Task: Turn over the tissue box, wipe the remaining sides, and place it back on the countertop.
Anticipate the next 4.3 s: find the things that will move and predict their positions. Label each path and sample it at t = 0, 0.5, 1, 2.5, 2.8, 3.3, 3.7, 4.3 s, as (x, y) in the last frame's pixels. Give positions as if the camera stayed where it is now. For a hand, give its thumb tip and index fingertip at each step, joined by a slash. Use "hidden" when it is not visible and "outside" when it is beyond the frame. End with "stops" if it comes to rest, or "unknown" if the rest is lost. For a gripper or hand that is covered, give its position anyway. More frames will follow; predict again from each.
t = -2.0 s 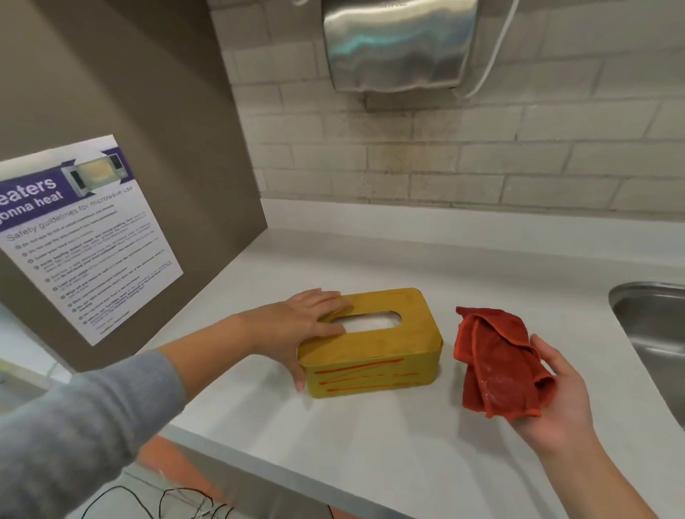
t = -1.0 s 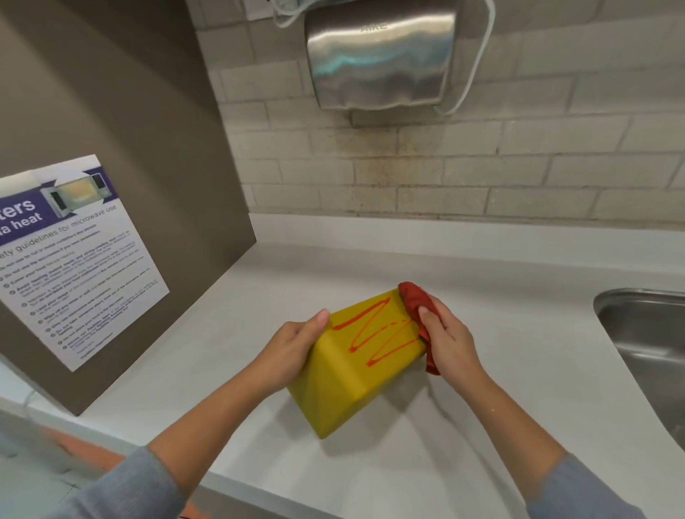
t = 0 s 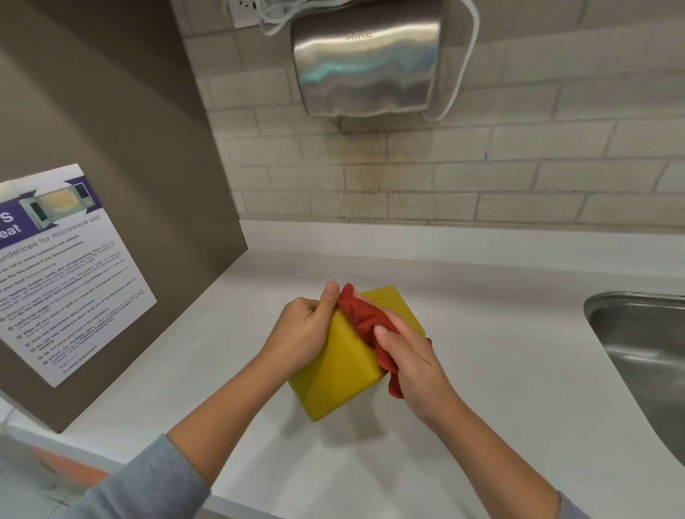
yellow tissue box: (353, 351) (337, 349) (329, 348) (295, 359) (285, 395) stops
red cleaning cloth: (370, 327) (442, 346) (448, 368) (402, 319) (392, 317) (381, 336) (371, 364) (383, 410)
left hand: (339, 283)/(318, 325) (319, 281)/(299, 322) (288, 281)/(287, 322) (339, 372)/(326, 354) (372, 368)/(365, 367) (314, 283)/(310, 289) (344, 278)/(343, 285) (414, 334)/(410, 343)
right hand: (374, 330)/(356, 300) (479, 328)/(445, 304) (474, 370)/(444, 347) (423, 255)/(381, 250) (422, 259)/(377, 246) (474, 334)/(436, 321) (434, 369)/(399, 370) (423, 364)/(359, 379)

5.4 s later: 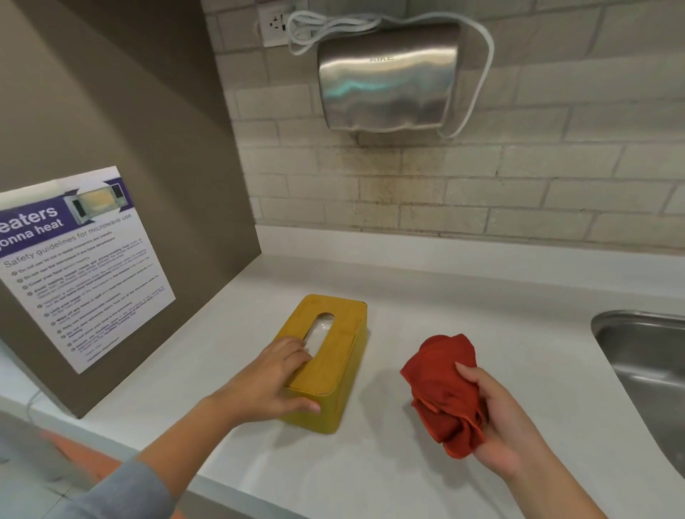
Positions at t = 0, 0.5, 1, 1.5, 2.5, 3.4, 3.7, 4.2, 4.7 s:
yellow tissue box: (323, 361) (329, 366) (328, 359) (324, 351) (319, 344) (296, 361) (316, 382) (329, 385) (348, 373)
red cleaning cloth: (445, 393) (412, 316) (363, 304) (361, 316) (362, 303) (455, 354) (470, 383) (469, 420) (472, 378)
left hand: (323, 408)/(314, 360) (305, 346)/(312, 347) (319, 325)/(325, 339) (319, 306)/(321, 328) (301, 293)/(314, 321) (341, 332)/(307, 332) (378, 362)/(363, 373) (309, 412)/(311, 365) (350, 330)/(341, 356)
right hand: (452, 365)/(429, 370) (409, 304)/(407, 302) (362, 296)/(351, 291) (365, 314)/(347, 306) (365, 293)/(350, 289) (472, 328)/(448, 330) (487, 357)/(464, 356) (483, 382)/(450, 388) (484, 346)/(463, 342)

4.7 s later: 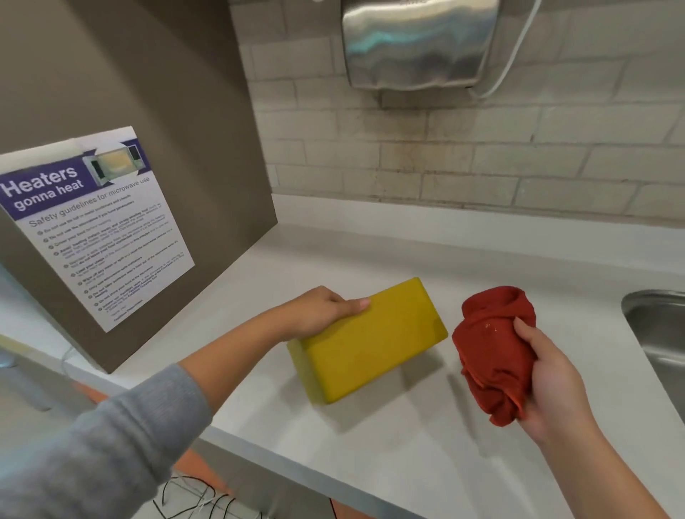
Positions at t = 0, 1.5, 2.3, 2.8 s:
yellow tissue box: (367, 341) (345, 350) (313, 371) (312, 372)
red cleaning cloth: (496, 351) (509, 401) (536, 427) (527, 433)
left hand: (370, 298)/(359, 325) (337, 359)/(336, 327) (288, 387)/(294, 350) (291, 389)/(299, 351)
right hand: (511, 320)/(488, 315) (528, 374)/(504, 370) (537, 396)/(571, 383) (536, 408)/(571, 380)

